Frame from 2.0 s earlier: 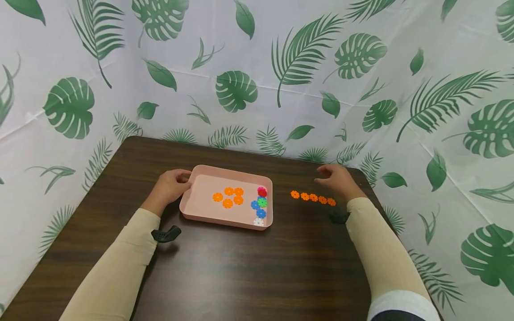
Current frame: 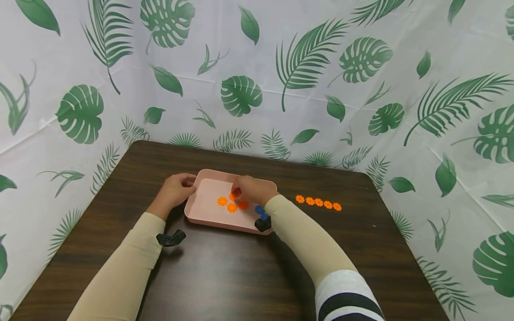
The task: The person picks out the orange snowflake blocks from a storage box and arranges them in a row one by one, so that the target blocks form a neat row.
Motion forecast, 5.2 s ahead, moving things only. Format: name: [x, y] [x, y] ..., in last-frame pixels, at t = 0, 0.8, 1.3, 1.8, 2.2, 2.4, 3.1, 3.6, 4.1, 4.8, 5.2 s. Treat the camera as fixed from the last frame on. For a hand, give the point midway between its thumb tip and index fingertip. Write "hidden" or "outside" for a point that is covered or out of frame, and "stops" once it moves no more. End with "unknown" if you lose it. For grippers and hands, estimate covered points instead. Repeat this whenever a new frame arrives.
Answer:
orange snowflake block: [233, 196] [238, 191] [258, 182] [301, 176] [328, 181] [338, 188] [347, 206] stops
right hand: [236, 199] [239, 194] [261, 184] [304, 179] [331, 184] [340, 191] [350, 208] [350, 208] [350, 206] [320, 175] [281, 169]

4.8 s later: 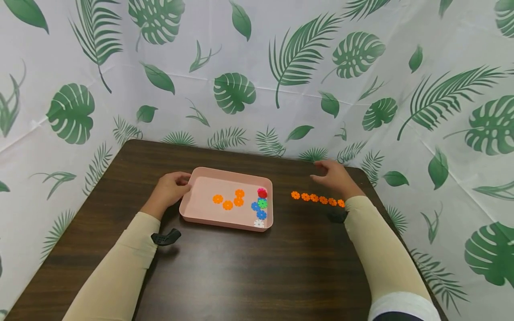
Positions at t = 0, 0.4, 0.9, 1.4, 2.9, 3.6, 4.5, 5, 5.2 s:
orange snowflake block: [218, 199] [218, 199] [218, 199] [218, 199] [219, 198] [221, 194] [283, 180] [330, 197] [339, 205]
right hand: [315, 171] [276, 166] [239, 179] [222, 193] [223, 201] [224, 200] [285, 183] [331, 199] [340, 206]

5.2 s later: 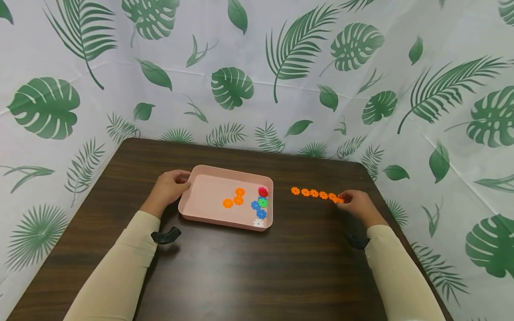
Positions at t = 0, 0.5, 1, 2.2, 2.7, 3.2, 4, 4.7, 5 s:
orange snowflake block: [239, 192] [239, 192] [239, 192] [239, 192] [239, 192] [239, 192] [240, 189] [263, 178] [296, 181]
right hand: [340, 201] [349, 208] [348, 208] [298, 172] [251, 183] [241, 193] [240, 193] [266, 182] [298, 184]

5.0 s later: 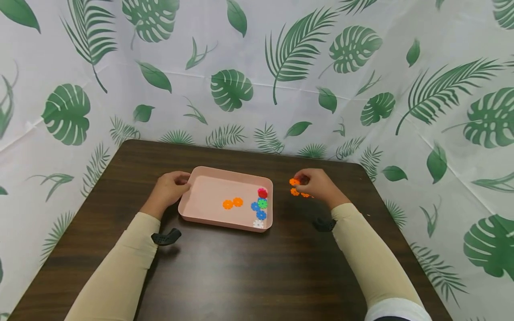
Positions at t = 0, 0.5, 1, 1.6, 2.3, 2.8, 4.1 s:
orange snowflake block: [295, 182] [335, 203] [334, 206] stops
right hand: [297, 184] [337, 204] [336, 207] [336, 208] [324, 185] [278, 177] [238, 205]

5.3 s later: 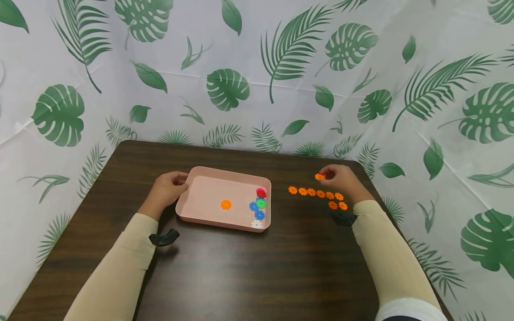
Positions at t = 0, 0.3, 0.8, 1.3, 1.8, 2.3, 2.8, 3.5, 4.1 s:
orange snowflake block: [320, 177] [328, 193] [324, 203] stops
orange snowflake block: [226, 204] [226, 204] [226, 204] [226, 204] [226, 204] [226, 204] [226, 204] [225, 205] [231, 191]
right hand: [321, 179] [329, 195] [326, 204] [328, 200] [309, 176] [253, 177] [227, 202] [228, 206] [232, 194]

